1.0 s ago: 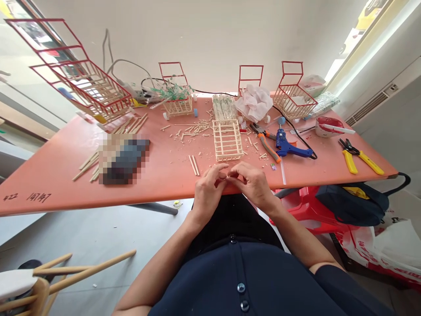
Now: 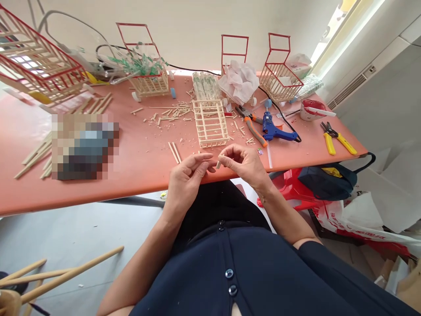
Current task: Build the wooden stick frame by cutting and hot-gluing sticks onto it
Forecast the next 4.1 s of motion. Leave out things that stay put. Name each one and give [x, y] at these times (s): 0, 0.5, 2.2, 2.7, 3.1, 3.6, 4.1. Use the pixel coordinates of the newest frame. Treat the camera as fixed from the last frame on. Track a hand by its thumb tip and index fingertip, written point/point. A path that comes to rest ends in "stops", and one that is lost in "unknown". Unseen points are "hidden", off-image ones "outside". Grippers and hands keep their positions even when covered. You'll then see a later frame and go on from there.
yellow-handled wire cutters: [334, 138] [334, 138] [333, 135] [334, 136] [322, 145] [287, 175] [246, 187]
short wooden stick pieces: [218, 163] [216, 167] [206, 159] [206, 160] [206, 159] [214, 166] [217, 178]
left hand: [210, 161]/[213, 157] [222, 168]/[217, 167] [213, 164]/[208, 163] [212, 163]/[208, 162] [212, 163]/[209, 162] [220, 171]/[216, 168] [222, 181]/[219, 178]
right hand: [213, 157]/[218, 161] [208, 164]/[215, 165] [332, 144]/[340, 140] [333, 143]/[339, 141] unknown

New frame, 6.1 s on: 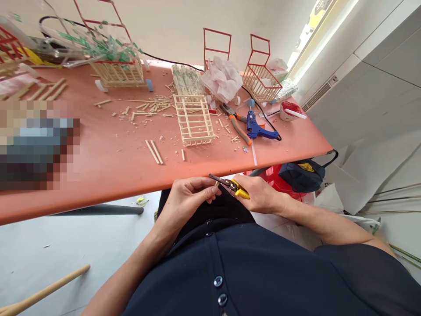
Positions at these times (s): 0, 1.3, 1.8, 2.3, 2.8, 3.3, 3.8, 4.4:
yellow-handled wire cutters: [233, 187] [230, 190] [230, 190] [232, 191] [231, 190] [230, 191] [230, 192] [243, 182]
left hand: [222, 188]/[220, 188] [221, 185]/[218, 190] [212, 183]/[215, 186] [221, 187]/[218, 189] [223, 185]/[219, 191] [221, 187]/[217, 195] [219, 189]/[218, 197] [221, 183]/[219, 189]
right hand: [231, 193]/[237, 191] [222, 198]/[225, 198] [222, 198]/[220, 196] [221, 199]/[219, 193] [221, 199]/[218, 190] [222, 200]/[220, 190] [223, 201]/[229, 196] [234, 190]/[231, 186]

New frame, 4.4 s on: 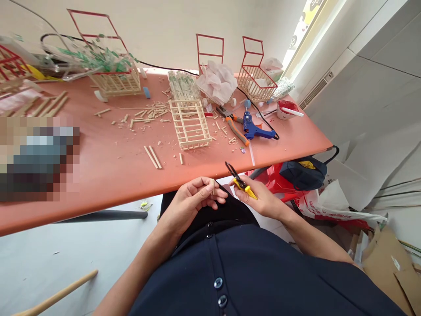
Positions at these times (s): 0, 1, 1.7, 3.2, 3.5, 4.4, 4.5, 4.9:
yellow-handled wire cutters: [240, 183] [267, 153] [300, 131] [306, 136] stops
blue hot glue gun: [250, 129] [250, 129] [250, 129] [301, 80] [339, 54] [336, 50] [332, 49] [294, 67]
short wooden stick pieces: [213, 185] [209, 186] [148, 157] [139, 150] [139, 150] [138, 148] [142, 150] [136, 148]
left hand: [218, 185]/[217, 190] [214, 182]/[211, 190] [149, 159]/[148, 157] [130, 145]/[131, 144] [132, 146]/[135, 147] [136, 149]/[141, 146] [143, 149]/[147, 150] [131, 147]/[138, 145]
right hand: [232, 191]/[230, 187] [256, 157]/[260, 137] [297, 132]/[301, 129] [289, 100]/[284, 95] [329, 70]/[314, 71] [320, 73]/[312, 72] [314, 75]/[306, 73] [285, 84]/[276, 85]

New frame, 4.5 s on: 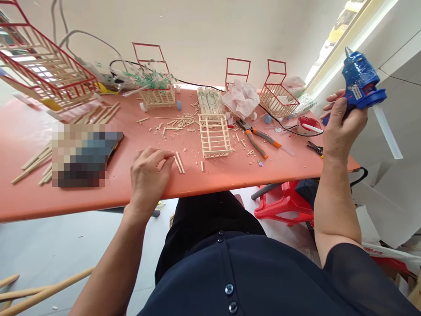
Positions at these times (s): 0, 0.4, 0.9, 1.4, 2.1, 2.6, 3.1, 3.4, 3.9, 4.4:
blue hot glue gun: [360, 80] [320, 95] [302, 110] [296, 118] [294, 120] [297, 73] [245, 109] stops
thin wooden stick: [181, 162] [181, 162] [181, 162] [181, 162] [184, 155] [185, 115] [208, 114] [209, 115] stops
left hand: [171, 156]/[173, 156] [162, 153]/[167, 152] [160, 154]/[161, 152] [163, 153]/[163, 153] [178, 156]/[178, 160] [190, 115]/[188, 114] [219, 112]/[209, 113] [219, 110]/[211, 114] stops
right hand: [340, 99]/[331, 96] [308, 106]/[299, 105] [292, 124]/[288, 120] [289, 128]/[284, 126] [286, 131]/[283, 127] [288, 88]/[275, 95] [244, 117]/[240, 129] [245, 119]/[241, 131] [244, 120]/[244, 133] [243, 120]/[250, 136]

